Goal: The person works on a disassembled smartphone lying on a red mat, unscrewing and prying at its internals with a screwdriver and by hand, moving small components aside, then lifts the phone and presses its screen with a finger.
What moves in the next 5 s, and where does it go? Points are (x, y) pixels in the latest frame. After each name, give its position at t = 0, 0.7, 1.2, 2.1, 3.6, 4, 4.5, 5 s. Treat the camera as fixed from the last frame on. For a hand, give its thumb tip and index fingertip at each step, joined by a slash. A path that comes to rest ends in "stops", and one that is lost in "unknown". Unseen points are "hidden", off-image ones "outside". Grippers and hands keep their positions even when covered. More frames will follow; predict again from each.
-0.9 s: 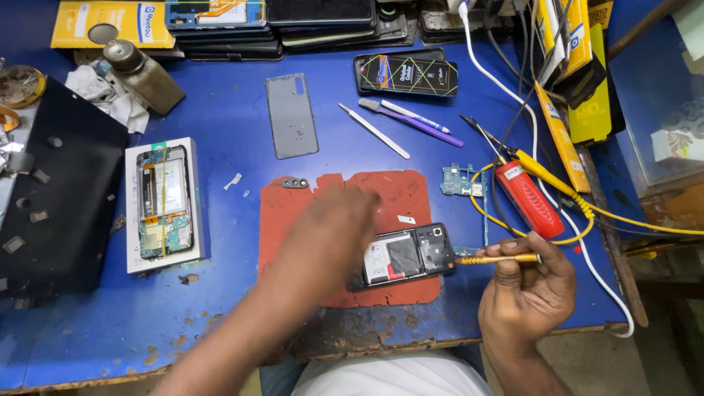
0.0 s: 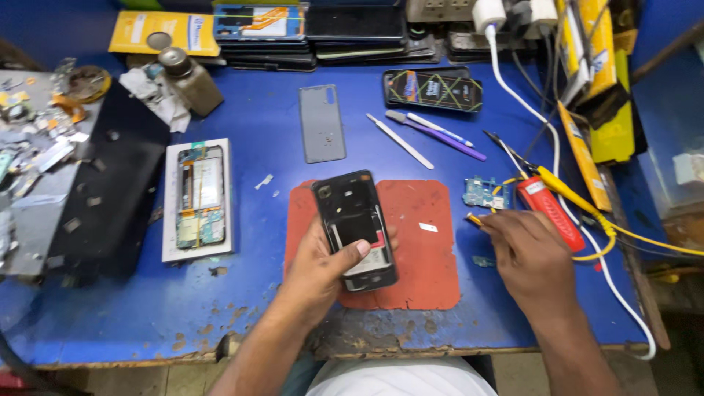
black disassembled smartphone: (355, 230) (381, 229) (363, 248) (359, 246) (349, 237) (348, 239) (378, 242) (367, 242)
gold precision screwdriver: (484, 225) (484, 254) stops
left hand: (370, 239)/(364, 210) (355, 251)/(316, 193) (334, 218)/(317, 204) (337, 220)/(321, 208) (380, 253)/(349, 221) (387, 257)/(353, 218) (384, 255)/(373, 215) (396, 259)/(402, 213)
right hand: (489, 230)/(488, 221) (415, 268)/(419, 239) (404, 285)/(410, 234) (415, 277)/(422, 227) (361, 241)/(359, 219) (360, 235)/(354, 210) (407, 247)/(396, 199) (405, 249)/(397, 183)

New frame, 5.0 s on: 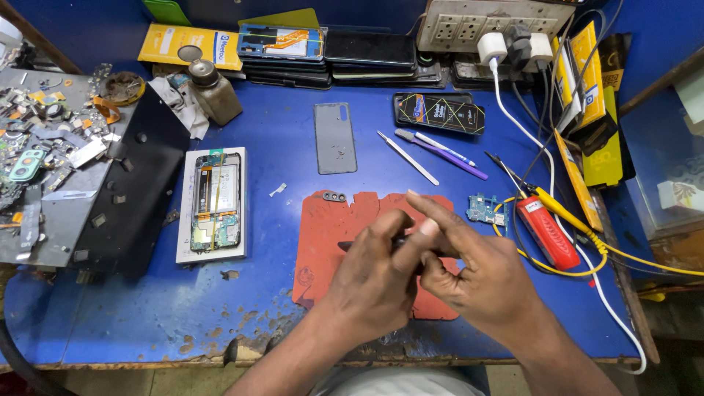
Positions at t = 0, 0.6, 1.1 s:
black disassembled smartphone: (387, 249) (425, 225) (377, 235)
left hand: (409, 268)/(424, 221) (408, 251)/(361, 183) (354, 214)/(335, 199)
right hand: (422, 258)/(418, 194) (464, 207)/(477, 157) (434, 269)/(446, 227)

